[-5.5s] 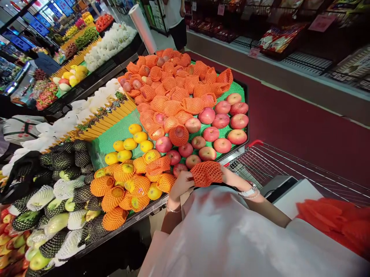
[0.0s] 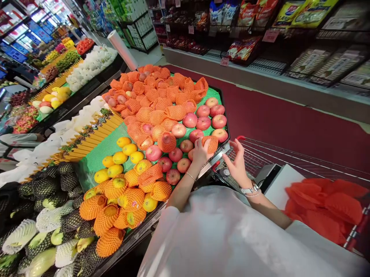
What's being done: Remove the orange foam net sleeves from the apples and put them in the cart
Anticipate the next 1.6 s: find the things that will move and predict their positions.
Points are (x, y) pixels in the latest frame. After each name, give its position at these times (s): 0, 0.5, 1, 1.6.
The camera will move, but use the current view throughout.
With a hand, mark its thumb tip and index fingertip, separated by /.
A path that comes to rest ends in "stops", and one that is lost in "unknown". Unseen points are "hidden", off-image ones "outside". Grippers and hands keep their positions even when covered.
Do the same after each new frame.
orange foam net sleeve: hidden hidden outside (242, 165)
left hand: (213, 153)/(208, 140) (213, 145)/(208, 134) (215, 139)/(209, 129) (224, 156)/(220, 146)
right hand: (222, 156)/(234, 140) (238, 158)/(242, 150) outside (257, 166)/(253, 172)

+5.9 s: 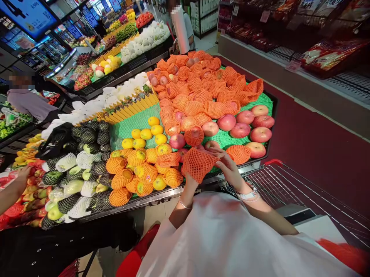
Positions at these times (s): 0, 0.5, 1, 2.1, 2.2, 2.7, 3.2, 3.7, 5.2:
orange foam net sleeve: (198, 163) (217, 163) (208, 167) (225, 136) (226, 135) (229, 134) stops
red apple: (197, 165) (217, 165) (208, 167) (225, 136) (226, 135) hidden hidden hidden hidden

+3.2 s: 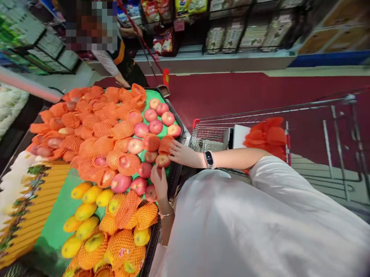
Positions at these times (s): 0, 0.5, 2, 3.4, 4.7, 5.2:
left hand: (161, 168)/(158, 163) (169, 155)/(169, 151) (168, 158)/(168, 156) (168, 160)/(168, 157) (217, 177)/(218, 161) (209, 172)/(207, 152)
right hand: (172, 158)/(170, 157) (192, 156)/(192, 156) (198, 164)/(197, 164) (198, 165)/(196, 166) unknown

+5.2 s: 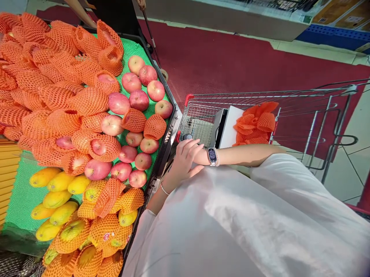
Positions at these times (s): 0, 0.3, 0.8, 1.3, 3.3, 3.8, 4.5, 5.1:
orange foam net sleeve: hidden hidden hidden hidden (216, 144) (154, 198) (143, 208) (139, 204)
left hand: (204, 168)/(204, 144) (199, 161)/(201, 144) (155, 147)/(155, 140) (153, 148)/(151, 142) (148, 174)/(150, 167) (147, 205)/(135, 196) (123, 230)/(127, 218) (125, 226)/(133, 218)

